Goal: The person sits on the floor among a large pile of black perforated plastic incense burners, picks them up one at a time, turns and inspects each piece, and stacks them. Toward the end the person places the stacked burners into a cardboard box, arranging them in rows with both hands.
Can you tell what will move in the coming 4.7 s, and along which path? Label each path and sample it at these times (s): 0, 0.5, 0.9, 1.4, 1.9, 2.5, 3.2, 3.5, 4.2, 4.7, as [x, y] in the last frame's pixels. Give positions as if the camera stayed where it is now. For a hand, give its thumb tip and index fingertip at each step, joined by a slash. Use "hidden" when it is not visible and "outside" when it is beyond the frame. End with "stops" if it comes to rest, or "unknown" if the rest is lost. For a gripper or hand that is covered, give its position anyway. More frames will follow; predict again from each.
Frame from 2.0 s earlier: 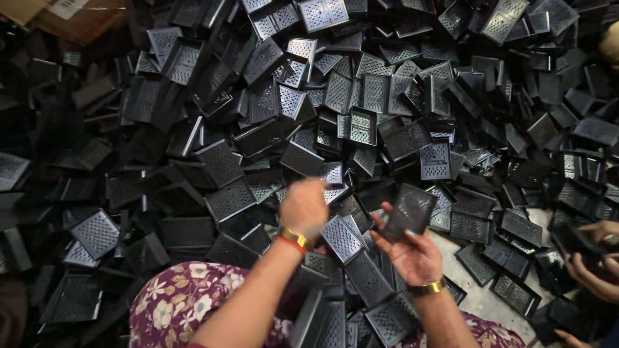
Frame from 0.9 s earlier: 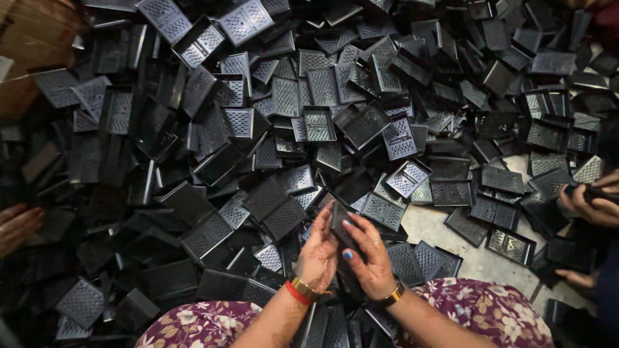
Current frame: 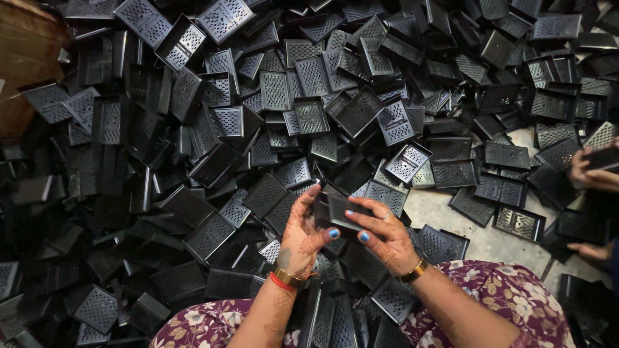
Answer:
black perforated plastic burner half: [346, 214] [342, 218] [340, 217] [351, 247] hidden hidden hidden hidden hidden hidden
black perforated plastic burner half: [329, 214] [332, 222] [332, 222] [347, 252] hidden hidden hidden hidden hidden hidden
black perforated plastic burner half: hidden hidden hidden hidden hidden [365, 210] [355, 196] [324, 215] [324, 222] [340, 228]
black perforated plastic burner half: hidden hidden hidden hidden hidden hidden [275, 202] [299, 220] [315, 228] [338, 234]
left hand: [337, 236]/[319, 188] [345, 243]/[332, 199] [345, 241]/[332, 199] [292, 195]/[287, 182] [309, 199]/[285, 174] [332, 178]/[314, 164] [238, 214]/[265, 192] [286, 219]/[282, 187] [332, 242]/[319, 205] [286, 210]/[277, 199]
right hand: [360, 236]/[348, 215] [353, 239]/[342, 220] [352, 240]/[340, 221] [370, 241]/[360, 224] [360, 230]/[349, 203] [373, 189]/[360, 186] [365, 175]/[348, 179] [331, 232]/[322, 202] [333, 238]/[321, 201] [361, 213]/[349, 202]

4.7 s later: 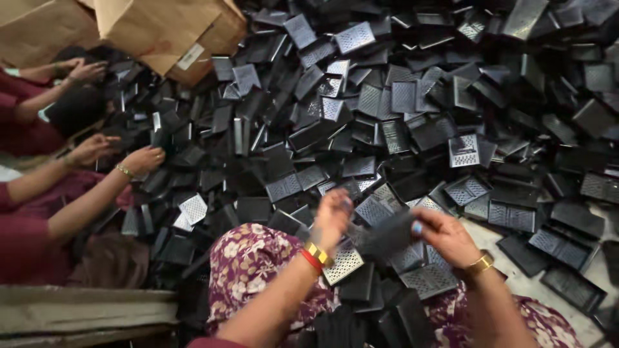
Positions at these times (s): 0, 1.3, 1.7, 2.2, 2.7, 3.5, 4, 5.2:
black perforated plastic burner half: hidden [424, 232] [420, 236] [423, 236] [424, 233] [397, 234] [403, 237] hidden
black perforated plastic burner half: hidden hidden hidden [326, 163] [403, 228] [389, 232] [400, 243] hidden
left hand: [349, 203]/[345, 192] [351, 204]/[343, 168] [351, 205]/[345, 176] [326, 181]/[330, 168] [389, 252]/[395, 238] [401, 250]/[399, 218] [396, 233]/[390, 228] [333, 178]/[328, 167]
right hand: [415, 228]/[406, 216] [406, 244]/[434, 214] [403, 247]/[428, 217] [407, 243]/[425, 220] [412, 243]/[429, 215] [407, 252]/[400, 227] [427, 246]/[424, 235] [441, 234]/[421, 223]

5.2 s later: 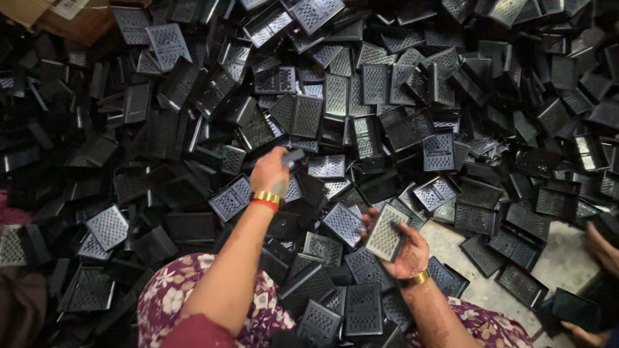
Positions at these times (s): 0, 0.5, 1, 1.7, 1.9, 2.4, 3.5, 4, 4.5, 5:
black perforated plastic burner half: [388, 232] [360, 214] [366, 224] [360, 222] [362, 222] [404, 265] hidden hidden hidden hidden
black perforated plastic burner half: [290, 158] [344, 202] [351, 220] [357, 226] [360, 227] [398, 267] hidden hidden hidden hidden
black perforated plastic burner half: hidden hidden hidden hidden hidden hidden [390, 222] [389, 218] [380, 225] [374, 220]
black perforated plastic burner half: hidden hidden hidden hidden hidden hidden hidden [343, 210] [363, 234] [355, 231]
left hand: [289, 165]/[284, 152] [355, 215]/[350, 187] [355, 241]/[359, 200] [349, 219]/[345, 206] [357, 225]/[350, 214] [383, 283]/[388, 261] [265, 164]/[263, 165] [346, 216]/[347, 205] [368, 253]/[368, 215] [353, 216]/[343, 198]
right hand: [403, 226]/[383, 213] [365, 240]/[367, 214] [363, 252]/[368, 221] [379, 239]/[387, 219] [385, 238]/[392, 219] [441, 225]/[421, 243] [387, 231]/[376, 228] [389, 233]/[374, 220] [387, 241]/[368, 228] [376, 239]/[370, 219]

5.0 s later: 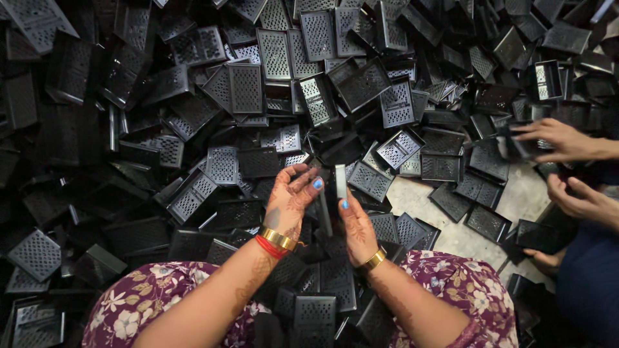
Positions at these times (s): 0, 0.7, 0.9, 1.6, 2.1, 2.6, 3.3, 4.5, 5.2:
black perforated plastic burner half: [340, 186] [320, 193] [328, 190] hidden hidden hidden hidden hidden hidden
black perforated plastic burner half: hidden hidden hidden [364, 192] [356, 171] [333, 193] [354, 173] [352, 189] [427, 156]
left hand: [317, 186]/[305, 168] [301, 178]/[291, 171] [307, 176]/[310, 169] [297, 177]/[295, 159] [321, 199]/[315, 173] [331, 206]/[334, 181] [233, 153]/[230, 152] [310, 188]/[303, 157] [339, 196]/[333, 178]
right hand: [345, 205]/[337, 185] [320, 225]/[331, 196] [333, 214]/[340, 192] [367, 185]/[378, 161] [369, 171]/[370, 156] [352, 189]/[326, 193] [379, 171]/[342, 172] [375, 190]/[342, 180] [439, 164]/[432, 160]

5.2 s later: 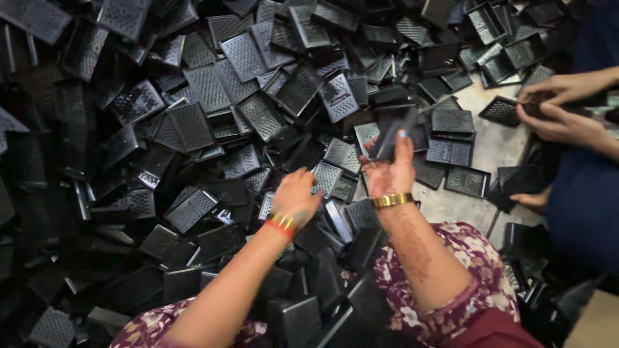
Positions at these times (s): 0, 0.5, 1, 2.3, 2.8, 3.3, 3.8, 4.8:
black perforated plastic burner half: [392, 133] [338, 146] [302, 190] [328, 175] hidden hidden hidden hidden
black perforated plastic burner half: hidden [298, 166] [286, 194] [329, 182] hidden hidden hidden hidden
black perforated plastic burner half: hidden hidden hidden hidden hidden [330, 220] [363, 178] [336, 188]
black perforated plastic burner half: hidden hidden hidden hidden hidden hidden [146, 185] [318, 205]
left hand: [321, 196]/[312, 180] [308, 180]/[288, 154] [295, 212]/[270, 185] [312, 186]/[299, 167] [128, 212]/[101, 210] [318, 227]/[323, 197] [130, 191]/[124, 184] [332, 223]/[312, 192]
right hand: [404, 138]/[399, 135] [350, 144]/[338, 143] [313, 201]/[308, 179] [342, 175]/[339, 155] [313, 327]/[283, 311] [323, 231]/[325, 178] [362, 168]/[348, 171] [348, 206]/[336, 185]

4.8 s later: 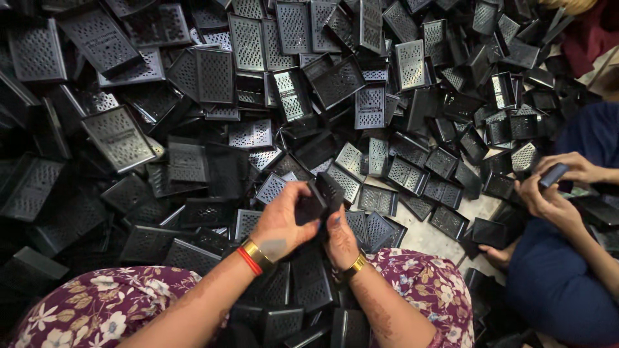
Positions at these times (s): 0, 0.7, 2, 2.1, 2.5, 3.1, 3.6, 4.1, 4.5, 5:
black perforated plastic burner half: [330, 192] [309, 199] hidden hidden hidden hidden hidden hidden hidden hidden
black perforated plastic burner half: [309, 204] [295, 200] hidden hidden hidden hidden hidden hidden hidden hidden
black perforated plastic burner box: hidden hidden [300, 181] [303, 185] [289, 196] [306, 194] [312, 197] hidden hidden hidden
black perforated plastic burner box: hidden hidden hidden hidden hidden hidden hidden [253, 176] [269, 157] [364, 257]
black perforated plastic burner box: hidden hidden hidden hidden hidden hidden hidden [305, 216] [321, 203] [387, 226]
left hand: [318, 226]/[308, 190] [306, 202]/[289, 173] [310, 196]/[299, 152] [311, 204]/[303, 156] [283, 205]/[280, 167] [314, 217]/[308, 167] [310, 202]/[298, 178] [254, 168]/[233, 164] [274, 154]/[249, 142] [369, 282]/[356, 199]
right hand: [339, 214]/[329, 189] [307, 226]/[315, 201] [329, 201]/[334, 194] [318, 215]/[323, 187] [323, 200]/[323, 186] [318, 217]/[312, 195] [323, 209]/[326, 190] [310, 215]/[318, 197] [319, 201]/[328, 185] [424, 260]/[392, 217]

